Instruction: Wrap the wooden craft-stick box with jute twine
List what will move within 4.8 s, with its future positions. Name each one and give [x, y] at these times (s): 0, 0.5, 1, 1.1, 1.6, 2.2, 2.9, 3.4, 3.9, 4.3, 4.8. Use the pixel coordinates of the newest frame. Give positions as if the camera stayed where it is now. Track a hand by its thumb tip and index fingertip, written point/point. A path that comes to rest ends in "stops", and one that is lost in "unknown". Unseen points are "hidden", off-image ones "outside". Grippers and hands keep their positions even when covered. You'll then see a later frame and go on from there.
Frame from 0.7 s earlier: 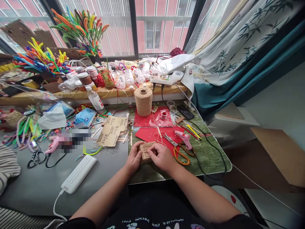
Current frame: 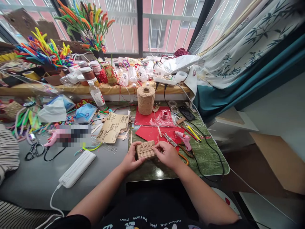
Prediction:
twine-wrapped craft-stick box: [146, 151] [152, 151] [152, 150] [153, 149] [151, 150] [147, 150] [151, 149] [153, 149] [150, 148] [145, 150] [148, 149]
left hand: [145, 158]/[141, 144] [157, 160]/[155, 138] [158, 156]/[155, 141] [158, 156]/[155, 141] [152, 158]/[145, 142] [151, 156]/[150, 140] [155, 157]/[153, 141] [158, 156]/[155, 141] [151, 156]/[145, 141] [151, 159]/[146, 138] [152, 156]/[150, 139]
right hand: [155, 149]/[156, 152] [155, 148]/[157, 151] [158, 148]/[159, 151] [157, 148]/[159, 151] [157, 149]/[158, 151] [152, 149]/[153, 151] [156, 147]/[159, 149] [160, 149]/[160, 151] [155, 149]/[156, 152] [150, 152]/[151, 155] [156, 149]/[157, 151]

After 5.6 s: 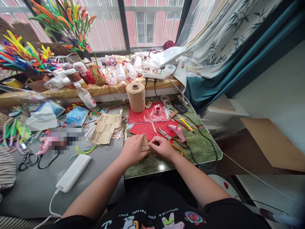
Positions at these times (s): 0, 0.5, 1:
left hand: [150, 151]/[147, 135] [145, 152]/[138, 139] [143, 153]/[136, 139]

